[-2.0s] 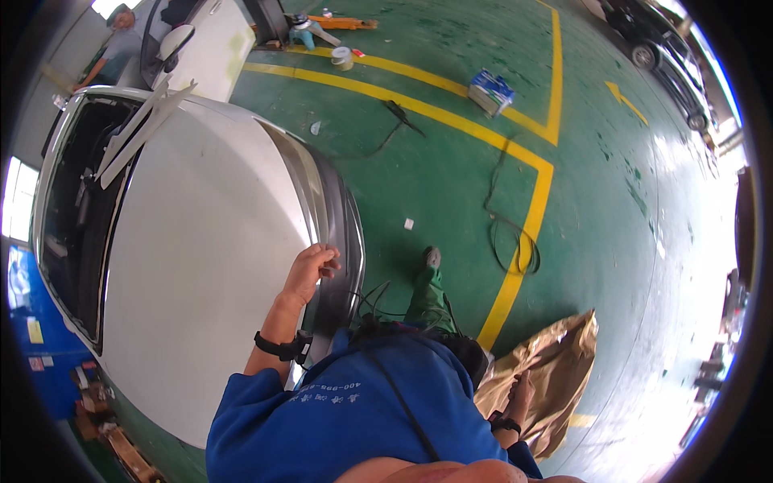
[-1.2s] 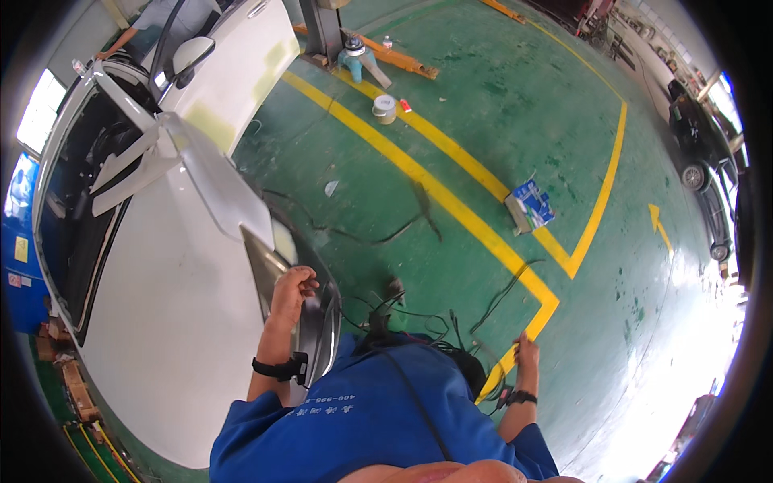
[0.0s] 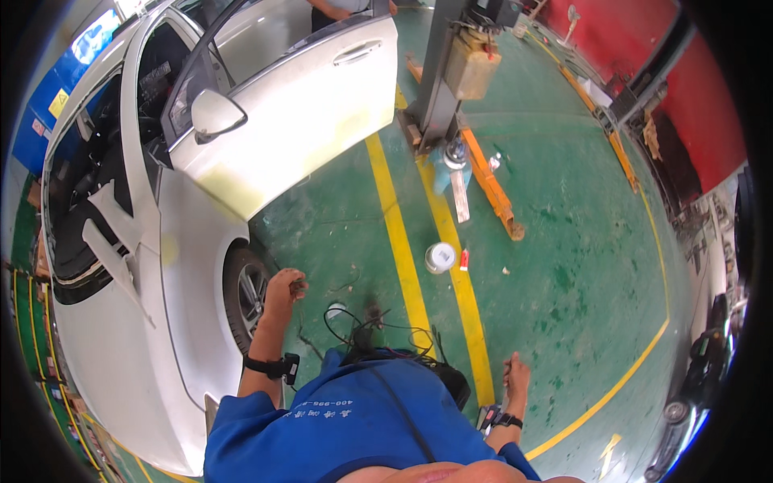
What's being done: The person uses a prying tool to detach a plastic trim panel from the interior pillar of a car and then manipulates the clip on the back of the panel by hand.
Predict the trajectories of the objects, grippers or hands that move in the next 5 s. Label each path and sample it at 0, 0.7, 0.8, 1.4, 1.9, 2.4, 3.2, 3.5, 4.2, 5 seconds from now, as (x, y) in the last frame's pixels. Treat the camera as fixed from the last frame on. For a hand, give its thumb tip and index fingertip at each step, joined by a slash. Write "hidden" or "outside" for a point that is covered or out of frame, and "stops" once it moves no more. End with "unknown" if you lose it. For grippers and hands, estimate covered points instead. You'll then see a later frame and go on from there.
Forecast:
metal forked pry tool: hidden (508, 217) (508, 198) (465, 88) (424, 39) (401, 11) outside outside outside (389, 7)
white front car door: (284, 103) (284, 103) (284, 103) (314, 96) (310, 91) (299, 87) (287, 77) (293, 46) (310, 3) (322, 30)
left hand: (294, 275)/(299, 277) (354, 107)/(347, 104) (361, 93)/(354, 86) (369, 64)/(359, 63) (356, 59)/(344, 60) (346, 58)/(334, 59) (336, 55)/(326, 56) (337, 58)/(326, 56) (369, 50)/(372, 48) (394, 48)/(396, 52)
right hand: (517, 354)/(506, 365) (514, 206)/(509, 220) (508, 176)/(505, 190) (462, 79)/(463, 88) (417, 36)/(417, 43) (393, 3)/(391, 9) outside outside outside (388, 7)/(385, 10)

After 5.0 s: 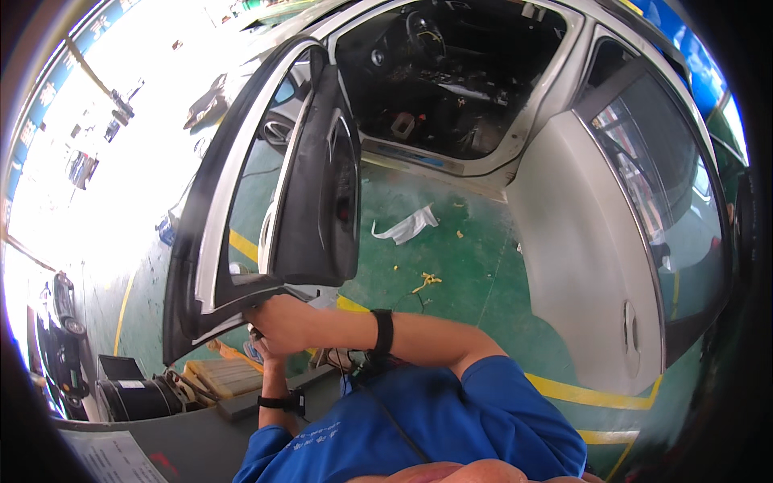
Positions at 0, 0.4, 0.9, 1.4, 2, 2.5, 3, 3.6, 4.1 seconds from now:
metal forked pry tool: (255, 331) (269, 321) (388, 238) (468, 154) (470, 125) (451, 93) (422, 75) (428, 71) (463, 79)
white front car door: (290, 193) (274, 215) (270, 214) (278, 208) (284, 216) (293, 217) (294, 207) (333, 90) (333, 90)
left hand: (275, 320)/(270, 318) (243, 312)/(239, 310) (231, 317)/(235, 325) (251, 317)/(258, 319) (255, 304)/(258, 311) (302, 310)/(297, 327) (307, 285)/(303, 276) (384, 77)/(375, 73) (375, 41)/(372, 37)
right hand: (266, 338)/(262, 324) (287, 326)/(279, 316) (380, 242)/(377, 239) (461, 156)/(459, 149) (465, 113)/(464, 111) (447, 81)/(445, 80) (413, 60)/(410, 64) (412, 64)/(419, 76) (451, 67)/(454, 73)

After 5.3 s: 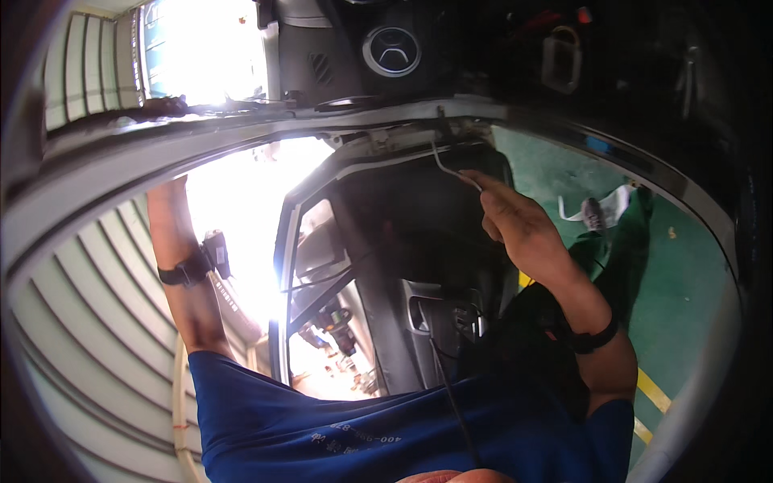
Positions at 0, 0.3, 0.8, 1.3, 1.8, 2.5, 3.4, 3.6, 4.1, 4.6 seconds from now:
metal forked pry tool: (461, 176) (387, 149) (300, 117) (292, 119) (293, 117) (302, 120) (299, 115) (297, 114) (294, 125) (297, 129)
left hand: (153, 111)/(161, 108) (166, 117)/(165, 133) (160, 184)/(154, 192) (149, 147)/(163, 158) (140, 152)/(167, 160) (146, 147)/(165, 156) (129, 150)/(160, 162) stops
right hand: (485, 198)/(467, 182) (412, 160)/(393, 144) (307, 121)/(295, 117) (301, 119)/(289, 120) (296, 119)/(287, 117) (301, 120)/(292, 126) (298, 114)/(291, 123) (298, 114)/(291, 122) (291, 127)/(284, 131) (296, 134)/(289, 134)

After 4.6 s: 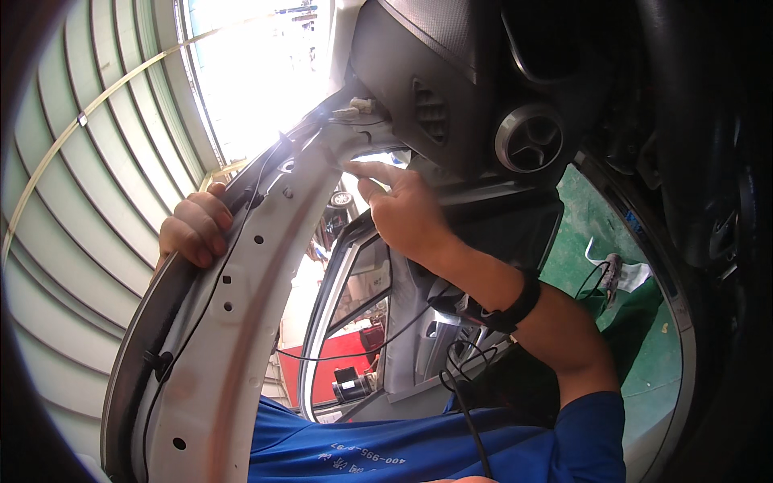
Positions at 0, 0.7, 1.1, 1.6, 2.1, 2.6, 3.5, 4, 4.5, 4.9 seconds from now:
metal forked pry tool: (366, 176) (413, 197) (459, 252) (446, 250) (390, 218) (356, 214) (352, 203) (351, 200) (344, 154) (368, 141)
small trim clip: (335, 159) hidden hidden hidden hidden hidden hidden hidden hidden (335, 124)
left hand: (154, 268)/(202, 267) (246, 190)/(275, 175) (298, 183)/(309, 162) (307, 185)/(309, 158) (308, 176)/(307, 147) (310, 173)/(303, 141) (321, 167)/(305, 127) (327, 171)/(306, 129) (338, 161)/(312, 117) (351, 160)/(310, 110)
right hand: (366, 190)/(354, 177) (430, 223)/(438, 218) (466, 241)/(467, 225) (456, 277)/(426, 261) (389, 229)/(377, 215) (360, 219)/(343, 191) (361, 215)/(365, 227) (364, 211)/(378, 224) (338, 165)/(357, 172) (377, 142)/(395, 172)

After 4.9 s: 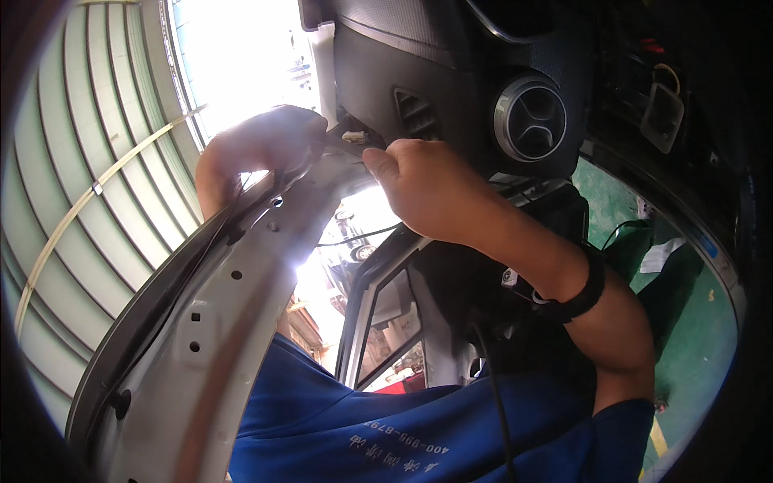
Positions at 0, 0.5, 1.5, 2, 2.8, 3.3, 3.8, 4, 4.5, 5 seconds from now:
metal forked pry tool: (360, 157) (425, 181) (547, 255) (566, 319) (541, 446) (498, 441) (402, 401) (375, 424) (404, 395) (414, 355)
small trim clip: (324, 147) (304, 101) hidden hidden hidden (444, 410) hidden hidden hidden hidden
left hand: (339, 168)/(286, 119) (317, 139)/(301, 114) (224, 216)/(244, 186) (184, 223)/(186, 200) (202, 259)/(211, 224) (430, 400)/(446, 403) (394, 417)/(400, 412) (357, 426)/(381, 425) (397, 397)/(411, 400) (408, 353)/(421, 361)
right hand: (369, 153)/(396, 187) (447, 195)/(460, 215) (566, 278)/(566, 265) (579, 335)/(575, 323) (518, 441)/(543, 453) (485, 455)/(528, 471) (428, 426)/(410, 399) (383, 405)/(363, 373) (212, 65)/(226, 55) outside

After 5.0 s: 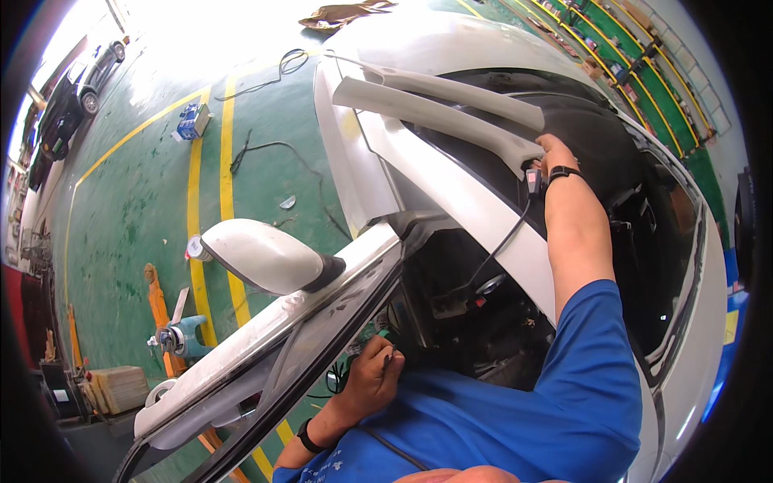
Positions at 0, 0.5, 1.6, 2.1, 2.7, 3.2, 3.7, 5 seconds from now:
metal forked pry tool: (389, 359) (395, 360) (358, 467) outside outside (430, 480) (439, 476) outside
beige pillar trim panel: (441, 118) (451, 114) (628, 125) (661, 373) (596, 449) (563, 465) outside outside
left hand: (400, 356)/(399, 366) (405, 359)/(402, 366) (373, 474)/(374, 469) outside outside outside (435, 482)/(431, 482) outside
right hand: (536, 140)/(536, 149) (546, 146)/(543, 148) (628, 211)/(617, 230) (540, 419)/(518, 438) (465, 459)/(447, 458) outside outside outside

